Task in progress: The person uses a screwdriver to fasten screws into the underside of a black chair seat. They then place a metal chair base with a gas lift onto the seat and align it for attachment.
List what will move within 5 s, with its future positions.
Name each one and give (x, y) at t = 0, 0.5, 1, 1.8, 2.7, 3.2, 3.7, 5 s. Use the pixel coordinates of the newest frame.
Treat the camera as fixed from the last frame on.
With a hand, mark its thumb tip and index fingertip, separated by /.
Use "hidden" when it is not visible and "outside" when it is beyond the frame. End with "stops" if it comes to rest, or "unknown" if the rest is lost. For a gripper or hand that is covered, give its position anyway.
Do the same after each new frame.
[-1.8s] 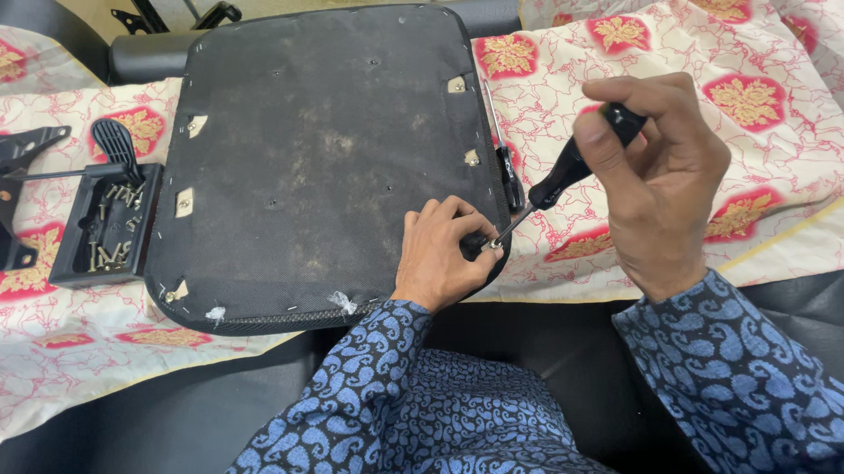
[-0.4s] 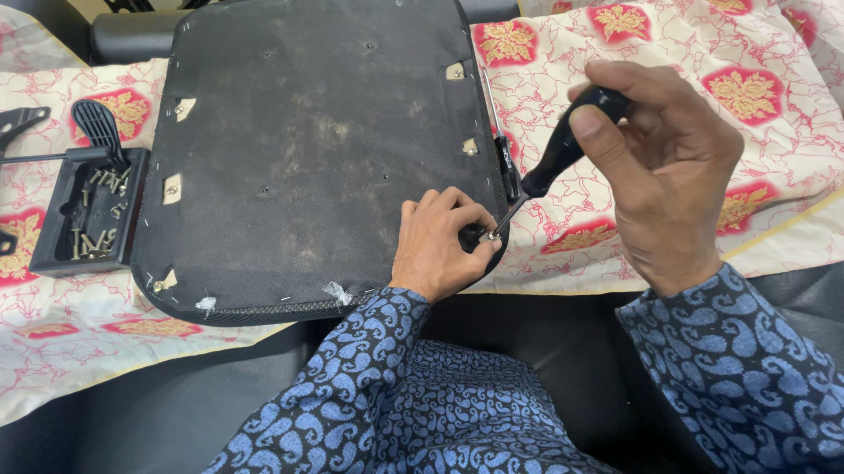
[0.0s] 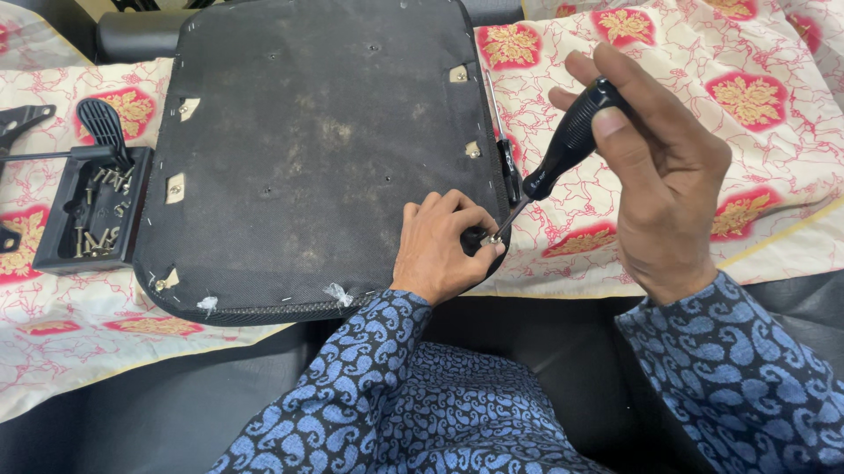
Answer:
large black-handled screwdriver: (558, 157) (556, 158) (561, 157) (562, 157) (560, 153) (552, 152) (553, 163) (562, 181)
right hand: (604, 130)/(607, 71) (607, 130)/(607, 79) (613, 127)/(620, 69) (593, 103)/(594, 67) (572, 100)/(585, 82) (570, 114)/(583, 72) (557, 117)/(578, 83) (601, 130)/(591, 95)

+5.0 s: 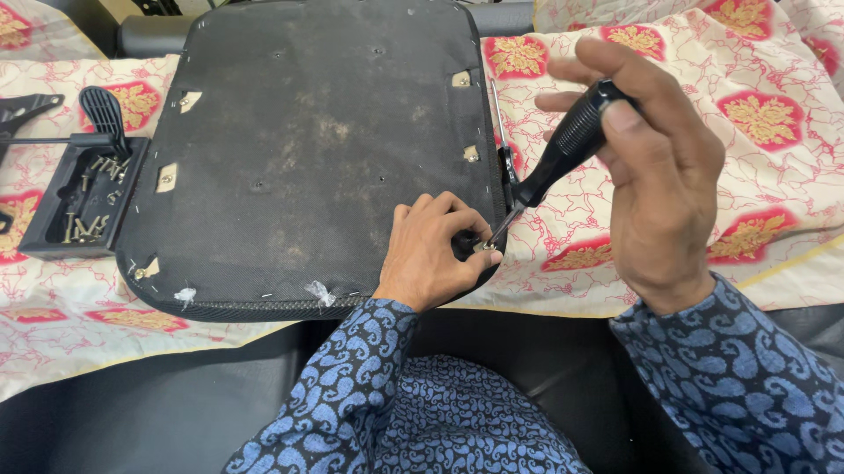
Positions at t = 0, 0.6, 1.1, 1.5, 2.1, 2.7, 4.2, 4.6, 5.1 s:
right hand: (596, 107)/(587, 70) (603, 113)/(587, 56) (568, 111)/(558, 70) (537, 118)/(553, 71) (557, 112)/(576, 73) (548, 117)/(563, 79) (570, 103)/(574, 61) (574, 116)/(578, 68) (582, 121)/(589, 76)

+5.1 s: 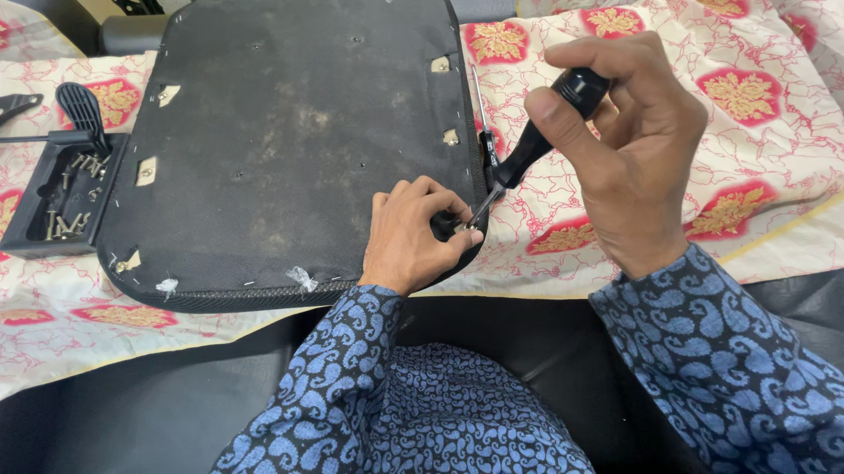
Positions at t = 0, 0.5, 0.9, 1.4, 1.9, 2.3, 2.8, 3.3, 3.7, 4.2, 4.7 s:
large black-handled screwdriver: (530, 146) (529, 147) (524, 143) (515, 144) (510, 148) (492, 143) (487, 152) (486, 148) stops
small metal screw: (467, 226) (468, 228) (467, 229) (466, 230) (466, 232) (464, 235) (464, 243) stops
left hand: (475, 238)/(464, 226) (476, 238)/(465, 225) (473, 238)/(464, 225) (474, 241)/(464, 228) (474, 242)/(463, 230) (473, 245)/(463, 232) (473, 258)/(459, 242) stops
right hand: (551, 91)/(556, 46) (557, 89)/(560, 47) (552, 91)/(545, 43) (534, 103)/(526, 68) (525, 104)/(521, 75) (509, 119)/(506, 70) (491, 134)/(489, 74) (503, 115)/(496, 66) (515, 115)/(499, 58) (522, 115)/(498, 64) (517, 114)/(501, 65)

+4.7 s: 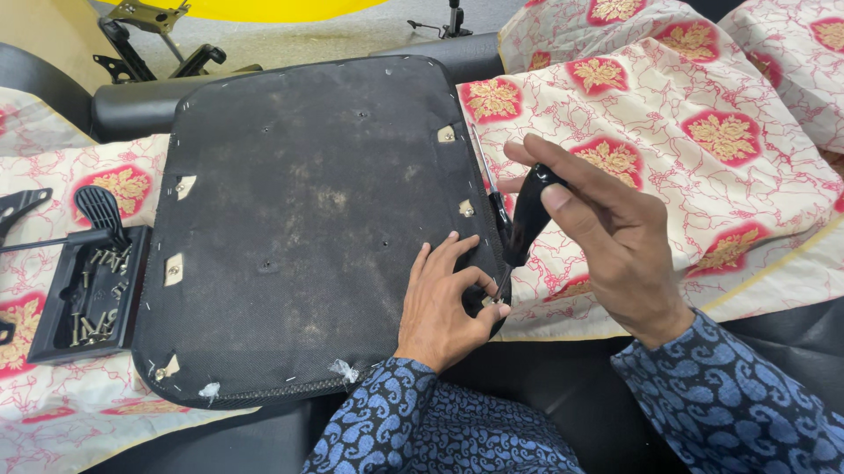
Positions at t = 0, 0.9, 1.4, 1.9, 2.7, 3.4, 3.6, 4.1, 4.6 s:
right hand: (554, 200)/(535, 157) (559, 198)/(538, 167) (560, 196)/(534, 162) (555, 196)/(532, 170) (547, 203)/(534, 164) (528, 207)/(529, 180) (553, 202)/(539, 160) (555, 202)/(529, 163) (552, 190)/(531, 158)

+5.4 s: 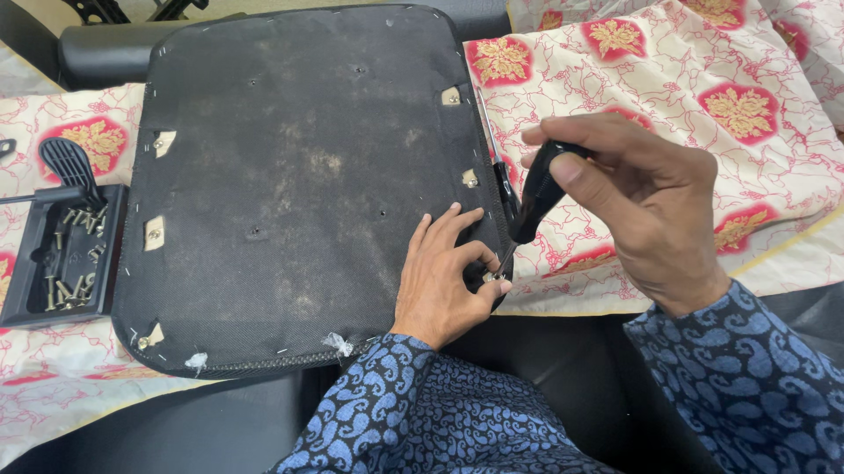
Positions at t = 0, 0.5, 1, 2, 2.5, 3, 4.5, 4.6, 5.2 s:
large black-handled screwdriver: (537, 203) (534, 201) (537, 197) (541, 184) (538, 201) (532, 178) (491, 168) stops
black chair seat: (318, 190) (318, 190) (318, 190) (318, 190) (318, 190) (318, 190) (269, 172) stops
left hand: (505, 290)/(491, 278) (506, 291)/(492, 278) (507, 292)/(493, 280) (508, 289)/(495, 277) (507, 287)/(492, 275) (509, 286)/(491, 274) (289, 218)/(260, 185) (272, 221)/(236, 179) (284, 222)/(245, 171)
right hand: (563, 166)/(549, 137) (562, 168)/(547, 129) (568, 170)/(557, 126) (575, 164)/(557, 130) (548, 174)/(548, 138) (549, 135)/(548, 92) (374, 192)/(374, 146) (369, 199)/(371, 149) (376, 204)/(382, 153)

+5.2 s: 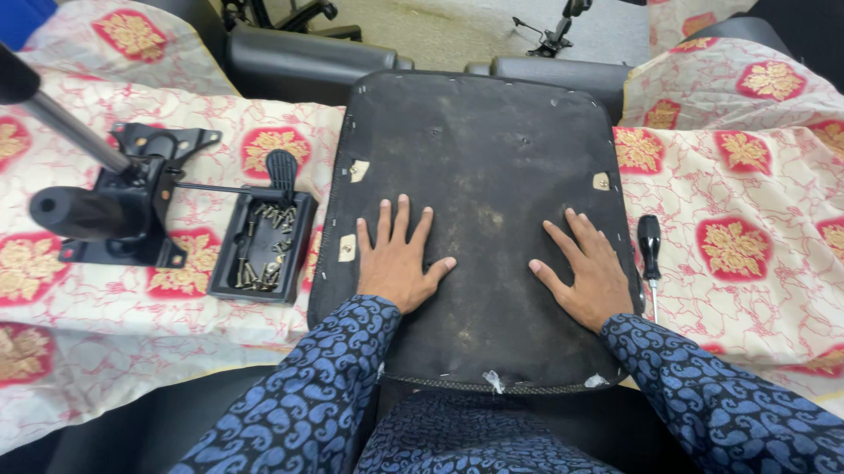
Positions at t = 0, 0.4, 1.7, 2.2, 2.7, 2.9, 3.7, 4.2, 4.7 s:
chair base with gas lift and metal plate: (125, 178) (125, 178) (131, 160) (81, 130) (365, 150) (458, 176) (518, 208) (492, 189) (485, 184)
left hand: (452, 263)/(426, 209) (448, 270)/(428, 214) (108, 70)/(48, 78) outside outside (462, 19)/outside (592, 94)/(527, 57) (441, 293)/(423, 237) (436, 269)/(432, 238)
right hand: (535, 267)/(549, 222) (539, 260)/(553, 221) (258, 164)/(264, 150) (287, 164)/(292, 144) (453, 173)/(529, 140) (516, 196)/(597, 171) (549, 246)/(568, 231) (510, 257)/(520, 242) (519, 245)/(520, 239)

